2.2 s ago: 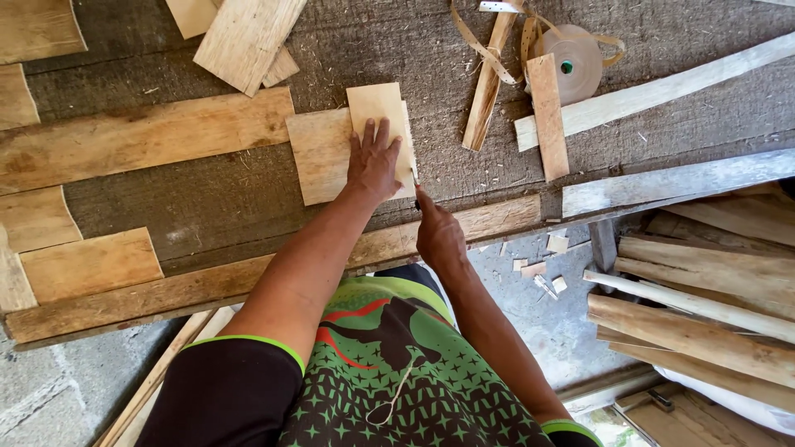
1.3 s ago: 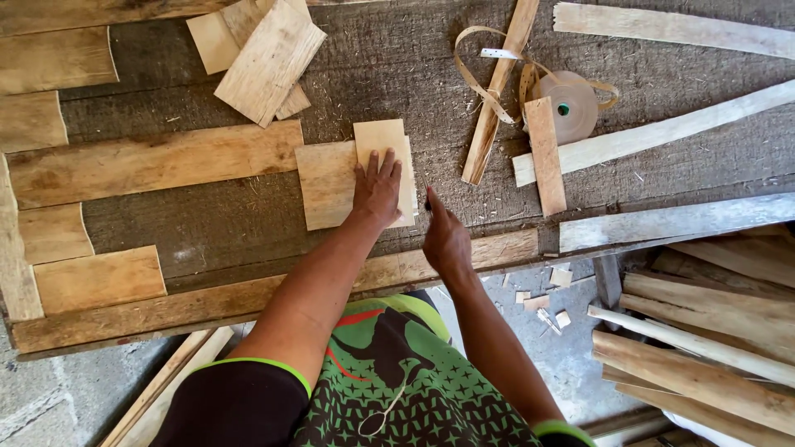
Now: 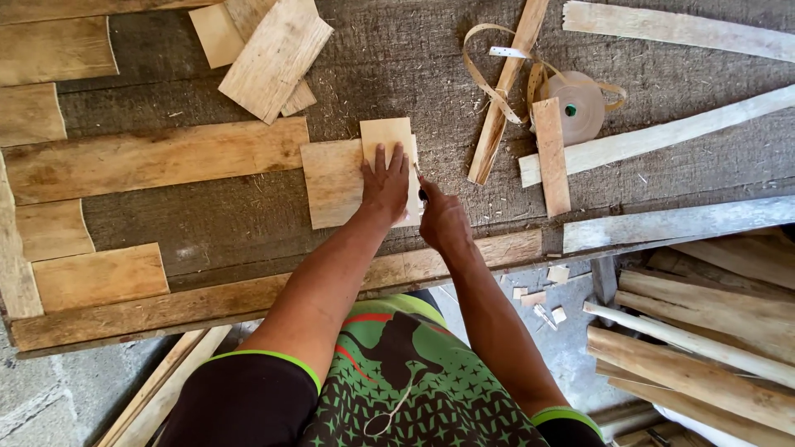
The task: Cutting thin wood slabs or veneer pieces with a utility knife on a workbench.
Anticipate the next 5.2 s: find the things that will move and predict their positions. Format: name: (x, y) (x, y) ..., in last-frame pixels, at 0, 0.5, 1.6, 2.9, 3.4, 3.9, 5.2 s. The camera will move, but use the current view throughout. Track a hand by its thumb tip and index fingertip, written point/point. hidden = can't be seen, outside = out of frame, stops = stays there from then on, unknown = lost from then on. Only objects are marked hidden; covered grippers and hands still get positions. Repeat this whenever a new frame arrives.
red utility knife: (421, 186) (425, 224) (436, 159) (422, 224) (426, 238) (439, 194) (428, 255)
right hand: (430, 201)/(422, 181) (436, 246)/(426, 223) (443, 169)/(437, 148) (433, 248)/(425, 221) (435, 269)/(428, 242) (447, 207)/(440, 183) (436, 273)/(429, 242)

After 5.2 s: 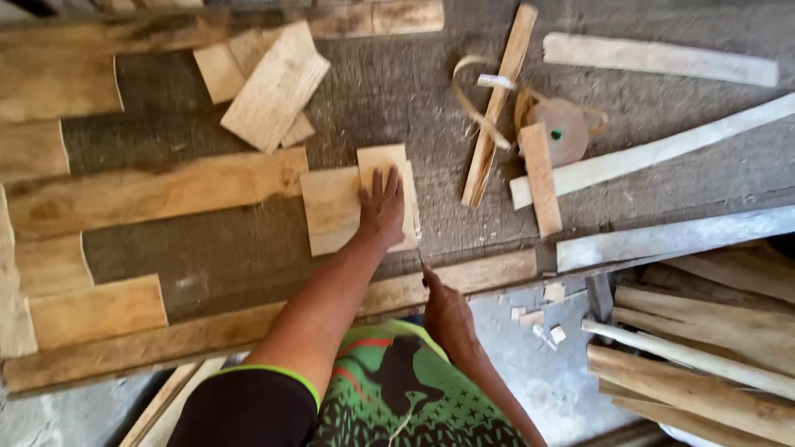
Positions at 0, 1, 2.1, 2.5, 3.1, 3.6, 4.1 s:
red utility knife: (426, 274) (407, 176) (455, 196) (448, 221) stops
smooth pale rectangular wood template: (386, 197) (384, 196) (385, 194) (386, 193) (349, 195) (304, 206) (278, 205)
left hand: (400, 242)/(398, 177) (403, 241)/(395, 171) (387, 222)/(367, 184) (373, 241)/(360, 244) (338, 244)/(337, 244) (305, 258)/(303, 260) (285, 258)/(282, 258)
right hand: (435, 292)/(427, 261) (424, 187)/(413, 172) (461, 218)/(470, 183) (420, 211)/(430, 196) (409, 223)/(426, 203) (422, 226)/(424, 221) (438, 233)/(441, 230)

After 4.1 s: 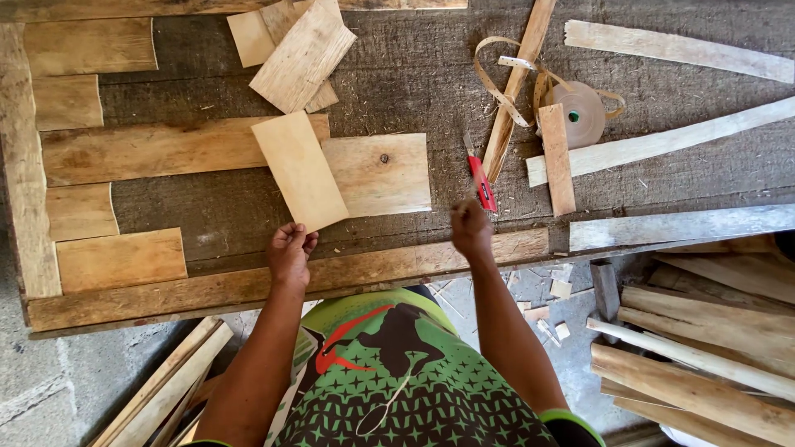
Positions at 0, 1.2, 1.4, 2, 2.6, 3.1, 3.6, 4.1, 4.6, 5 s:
smooth pale rectangular wood template: (299, 173) (478, 189) (481, 198) (459, 172) (394, 164) stops
wide veneer piece with a dark knot: (375, 175) (379, 171) (380, 171) (404, 150) (425, 143) stops
left hand: (302, 225)/(300, 225) (365, 159)/(369, 141) (362, 143)/(370, 124) (360, 162)/(359, 154) (366, 178)/(362, 176) stops
right hand: (452, 210)/(455, 207) (473, 218)/(473, 217) (478, 228)/(478, 227) (466, 205)/(463, 202) (414, 181)/(421, 176) (414, 185)/(421, 174) (419, 182)/(421, 177) stops

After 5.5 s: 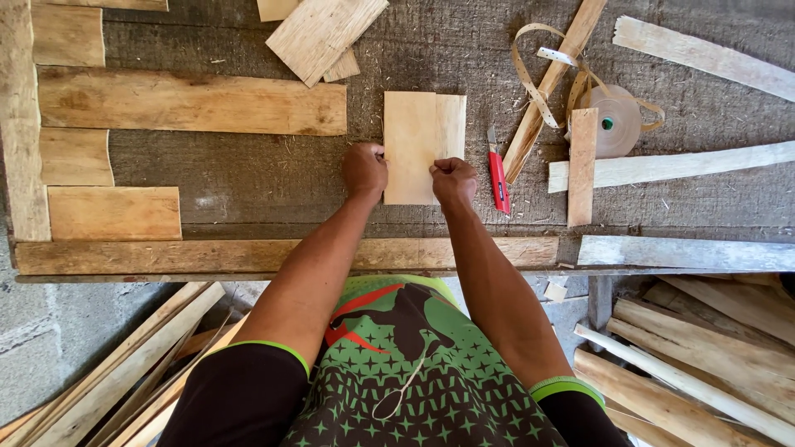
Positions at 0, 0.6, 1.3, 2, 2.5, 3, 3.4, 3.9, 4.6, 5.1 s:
left hand: (383, 160)/(382, 149) (378, 157)/(378, 145) (378, 159)/(380, 147) (371, 159)/(376, 139) (384, 136)/(382, 112) (392, 119)/(384, 123) (399, 108)/(402, 105) (402, 109)/(409, 93) (389, 128)/(383, 104) (390, 159)/(383, 155)
right hand: (432, 167)/(435, 165) (431, 169)/(434, 167) (431, 169)/(435, 168) (422, 187)/(435, 163) (416, 203)/(432, 157) stops

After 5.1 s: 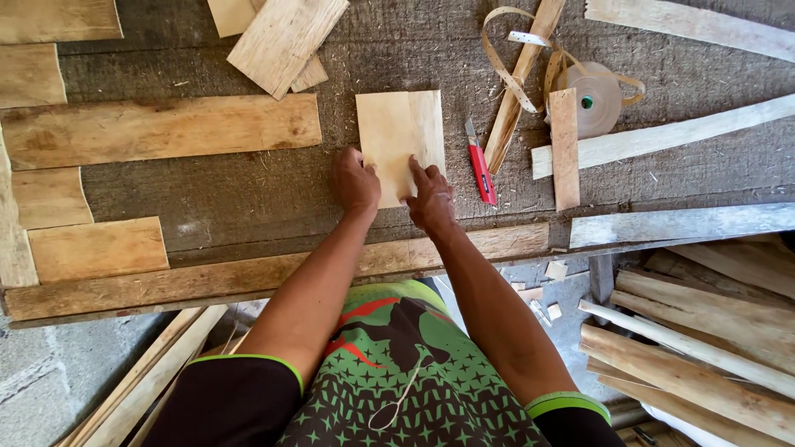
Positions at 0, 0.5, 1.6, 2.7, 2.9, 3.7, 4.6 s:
red utility knife: (479, 166) (479, 166) (444, 138) (415, 123) (415, 123) (416, 141) (419, 172)
left hand: (368, 164)/(362, 160) (397, 200)/(388, 138) (402, 212)/(397, 127) (396, 205)/(401, 126) (398, 209)/(398, 126) (402, 208)/(400, 129) (399, 204)/(395, 121)
right hand: (401, 202)/(412, 156) (402, 202)/(413, 158) (450, 153)/(449, 128) (417, 139)/(419, 114) (417, 141)/(419, 117) (425, 155)/(420, 137) (427, 190)/(424, 166)

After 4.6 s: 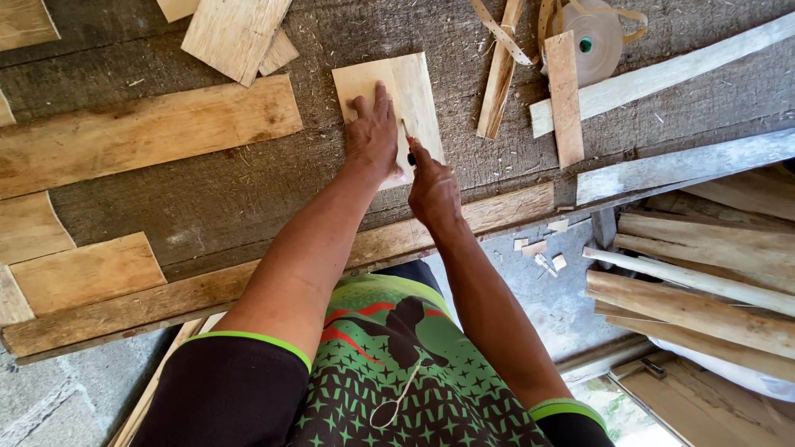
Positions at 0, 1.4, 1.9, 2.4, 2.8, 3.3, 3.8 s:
red utility knife: (411, 148) (419, 194) (425, 213) (424, 130) (404, 88) (403, 89) (406, 122)
right hand: (422, 168)/(416, 142) (427, 214)/(423, 189) (433, 233)/(427, 200) (435, 150)/(429, 124) (415, 107)/(412, 79) (404, 106)/(404, 75) (420, 135)/(410, 117)

